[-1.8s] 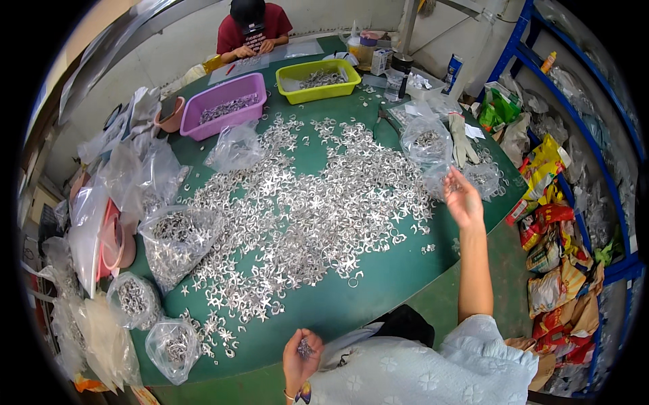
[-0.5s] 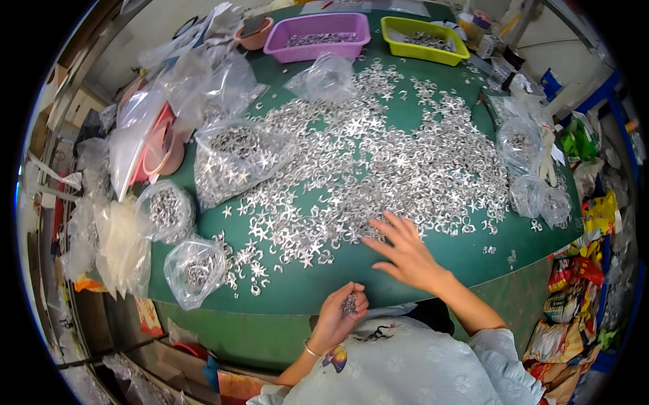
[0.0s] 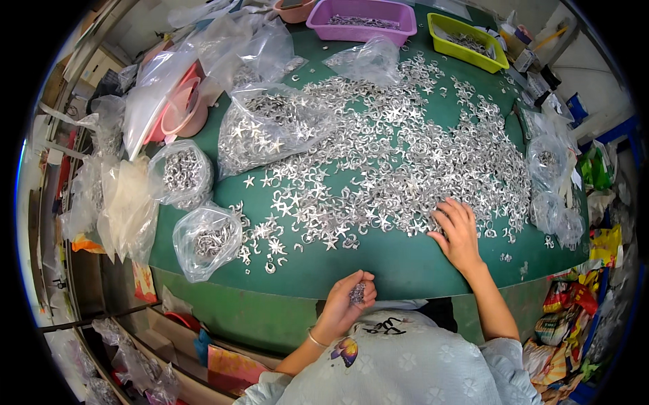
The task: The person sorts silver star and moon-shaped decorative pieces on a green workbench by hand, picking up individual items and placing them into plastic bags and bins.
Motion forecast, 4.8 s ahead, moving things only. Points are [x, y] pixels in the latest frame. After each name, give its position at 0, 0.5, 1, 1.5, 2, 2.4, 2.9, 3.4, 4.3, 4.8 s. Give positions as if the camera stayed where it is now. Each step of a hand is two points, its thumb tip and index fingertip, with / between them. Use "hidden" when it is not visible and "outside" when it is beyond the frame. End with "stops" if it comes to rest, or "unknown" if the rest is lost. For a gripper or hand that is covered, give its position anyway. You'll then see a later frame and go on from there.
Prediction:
large pile of silver stars and moons: [401, 162] [387, 153] stops
left hand: [358, 271]/[369, 279] [353, 271]/[361, 286] stops
right hand: [432, 232]/[433, 218] [376, 201]/[375, 196] [394, 208]/[384, 202] [384, 216]/[377, 214] [380, 200]/[380, 197] [381, 197]/[381, 195] [385, 190]/[382, 190] [381, 193]/[377, 190] [380, 197]/[375, 195] [380, 190]/[378, 195]

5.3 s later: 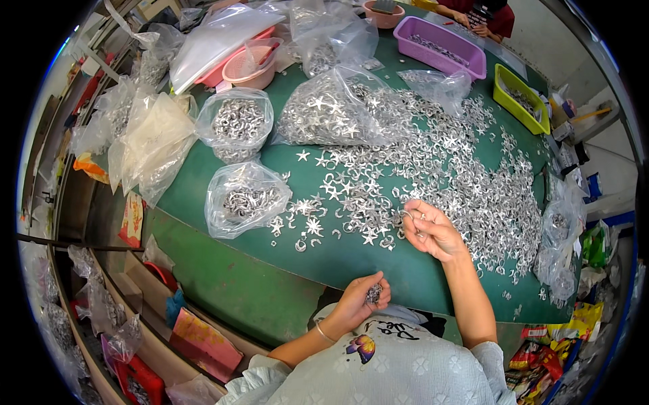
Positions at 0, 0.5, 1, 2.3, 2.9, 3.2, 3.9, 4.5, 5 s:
handful of small silver pieces: [373, 294] [374, 294] [375, 293] [378, 292] [380, 293] [387, 284] [388, 283] [420, 277] [520, 275]
left hand: [380, 272]/[383, 288] [379, 273]/[383, 288] [381, 271]/[385, 286] [383, 272]/[388, 288] [386, 269]/[387, 288] [384, 263]/[401, 267] [385, 260]/[401, 270] [423, 263]/[437, 252] [395, 253]/[403, 250]
right hand: [412, 213]/[405, 208] [388, 199]/[396, 198] [388, 194]/[394, 192] [409, 232]/[424, 204] [376, 235]/[376, 214] [447, 203]/[455, 190] [431, 266]/[430, 252] [418, 254]/[404, 248] [528, 259]/[526, 261]

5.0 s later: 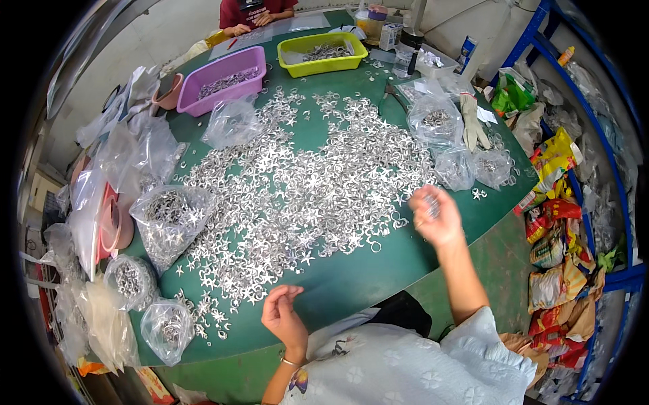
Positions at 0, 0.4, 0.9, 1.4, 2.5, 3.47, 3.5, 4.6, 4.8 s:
handful of small silver pieces: [432, 206] [502, 179] hidden hidden hidden hidden hidden hidden hidden
large pile of silver stars and moons: [304, 192] [304, 192] [304, 192] [304, 192] [297, 192] [284, 179] [284, 178] [296, 187] [294, 188]
left hand: [281, 294]/[286, 287] [283, 296]/[285, 288] [286, 296]/[289, 289] [321, 263]/[315, 241] [318, 263]/[319, 247] [250, 235]/[246, 227] [249, 235]/[245, 226] [299, 257]/[303, 238] [293, 268]/[291, 248]
right hand: [428, 185]/[426, 189] [502, 163]/[500, 159] [504, 156]/[496, 151] [427, 191]/[434, 165] [341, 259]/[336, 233] [318, 212]/[316, 177] [317, 211]/[314, 175] [362, 228]/[354, 216] [341, 243]/[330, 226]

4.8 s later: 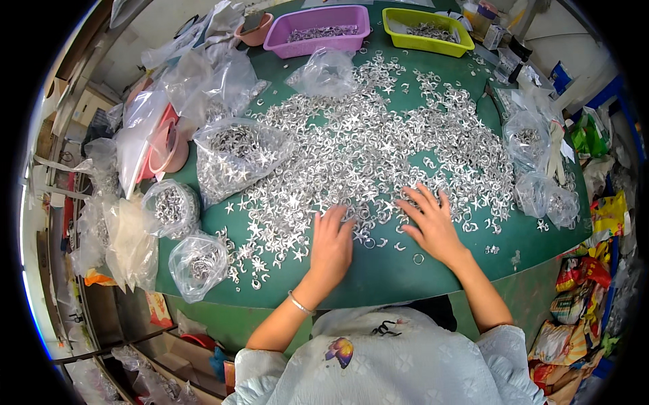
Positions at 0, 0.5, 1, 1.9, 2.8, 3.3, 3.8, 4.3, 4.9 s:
small cluster of silver crescents: hidden [388, 235] [377, 260] [372, 275] [372, 275] [372, 275] [372, 275] [378, 271] [381, 264]
silver ring: [418, 259] [418, 259] [418, 259] [423, 256] [470, 240] stops
left hand: [351, 237]/[355, 217] [324, 258]/[329, 234] [362, 277]/[377, 255] [352, 269]/[353, 258] [342, 268]/[340, 261] [370, 266]/[372, 246] [378, 233]/[376, 218] [374, 257]/[378, 246] [366, 244]/[369, 239]
right hand: [405, 227]/[401, 207] [420, 228]/[425, 203] [391, 283]/[388, 253] [432, 249]/[427, 231] [433, 261]/[429, 243] [419, 239]/[423, 214] [396, 240]/[399, 216] [393, 285]/[391, 260] [407, 228]/[409, 200]

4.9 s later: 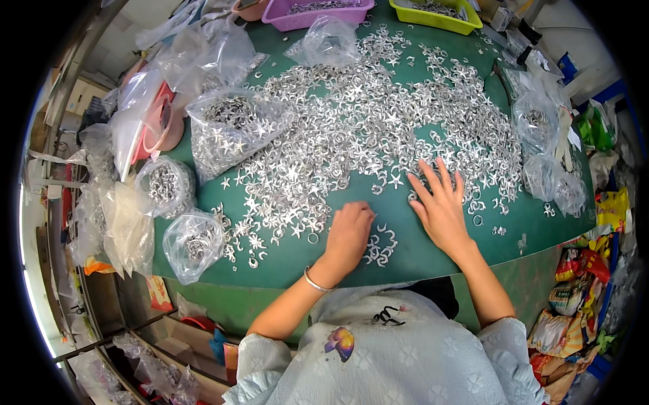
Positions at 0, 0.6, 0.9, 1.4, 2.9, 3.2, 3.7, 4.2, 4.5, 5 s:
left hand: [369, 221]/[372, 216] [351, 206]/[352, 189] [374, 202]/[387, 178] [370, 237]/[388, 213] [376, 228]/[397, 201] [371, 221]/[390, 194] [377, 203]/[388, 176] [337, 215]/[347, 183] [354, 225]/[365, 197] [337, 231]/[336, 202]
right hand: [412, 206]/[414, 177] [410, 227]/[408, 199] [400, 214]/[395, 189] [432, 177]/[440, 156] [432, 216]/[436, 191] [414, 233]/[421, 200] [405, 197]/[402, 172] [398, 206]/[399, 181] [392, 214]/[389, 187] [413, 177]/[418, 153]

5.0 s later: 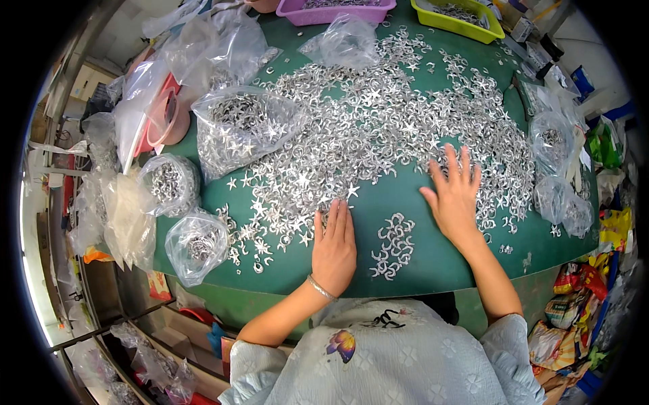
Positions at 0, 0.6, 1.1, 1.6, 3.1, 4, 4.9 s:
left hand: [345, 239]/[345, 210] [385, 230]/[404, 198] [392, 216]/[404, 182] [383, 221]/[396, 192] [381, 226]/[393, 207] [379, 228]/[383, 219] [371, 209]/[377, 191]
right hand: [425, 188]/[431, 163] [410, 196]/[409, 172] [405, 179]/[403, 157] [410, 211]/[407, 191] [407, 210]/[402, 186] [414, 212]/[411, 184] [402, 188]/[405, 167]

